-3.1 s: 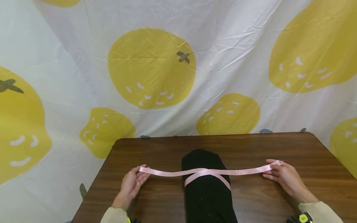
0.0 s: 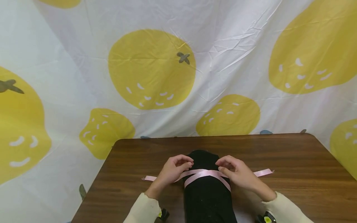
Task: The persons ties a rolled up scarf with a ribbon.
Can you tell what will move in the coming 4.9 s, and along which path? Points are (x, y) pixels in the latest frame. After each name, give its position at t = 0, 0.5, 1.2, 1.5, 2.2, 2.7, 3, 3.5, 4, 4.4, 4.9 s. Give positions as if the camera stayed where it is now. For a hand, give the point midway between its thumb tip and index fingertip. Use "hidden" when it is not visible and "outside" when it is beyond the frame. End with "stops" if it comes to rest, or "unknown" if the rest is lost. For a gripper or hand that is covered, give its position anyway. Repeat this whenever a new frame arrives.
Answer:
left hand: (193, 160) (198, 162) (200, 168) (199, 171) (196, 170) (192, 172) (189, 174) (184, 177) (183, 178) (182, 181) (184, 183)
right hand: (217, 163) (211, 167) (209, 170) (209, 171) (211, 173) (213, 173) (215, 174) (220, 176) (223, 178) (225, 180) (227, 183)

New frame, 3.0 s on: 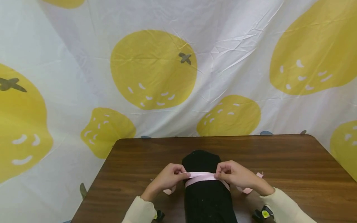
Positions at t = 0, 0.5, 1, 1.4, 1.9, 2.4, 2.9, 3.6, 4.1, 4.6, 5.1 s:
left hand: (189, 174) (184, 177) (183, 178) (183, 180) (184, 183) (185, 185) (186, 185) (185, 179) (184, 173) (183, 167) (182, 163)
right hand: (216, 174) (220, 176) (223, 178) (226, 180) (228, 183) (228, 183) (227, 183) (225, 179) (225, 175) (223, 172) (220, 171)

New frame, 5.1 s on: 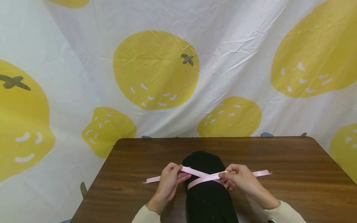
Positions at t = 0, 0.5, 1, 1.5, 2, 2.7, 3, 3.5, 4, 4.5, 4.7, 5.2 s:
left hand: (183, 163) (184, 161) (186, 160) (190, 159) (195, 158) (201, 159) (204, 159) (206, 158) (206, 160) (203, 165) (204, 166) (205, 167)
right hand: (221, 172) (219, 166) (219, 162) (217, 158) (214, 160) (206, 162) (206, 163) (205, 164) (203, 165) (200, 168) (202, 167) (204, 167)

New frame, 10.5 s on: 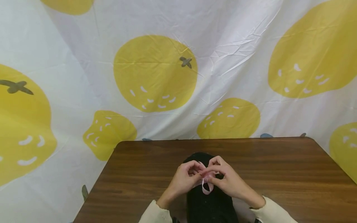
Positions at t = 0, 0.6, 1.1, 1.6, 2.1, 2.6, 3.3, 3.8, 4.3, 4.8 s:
left hand: (206, 169) (205, 169) (205, 168) (205, 168) (204, 167) (202, 167) (198, 171) (193, 169) (190, 168) (185, 169)
right hand: (204, 172) (208, 171) (209, 170) (211, 170) (215, 164) (215, 164) (217, 173) (219, 170) stops

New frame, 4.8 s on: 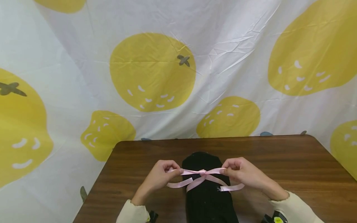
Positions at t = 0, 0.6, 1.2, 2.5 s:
left hand: (184, 169) (179, 169) (176, 169) (173, 171)
right hand: (220, 170) (223, 169) (226, 170) (234, 172)

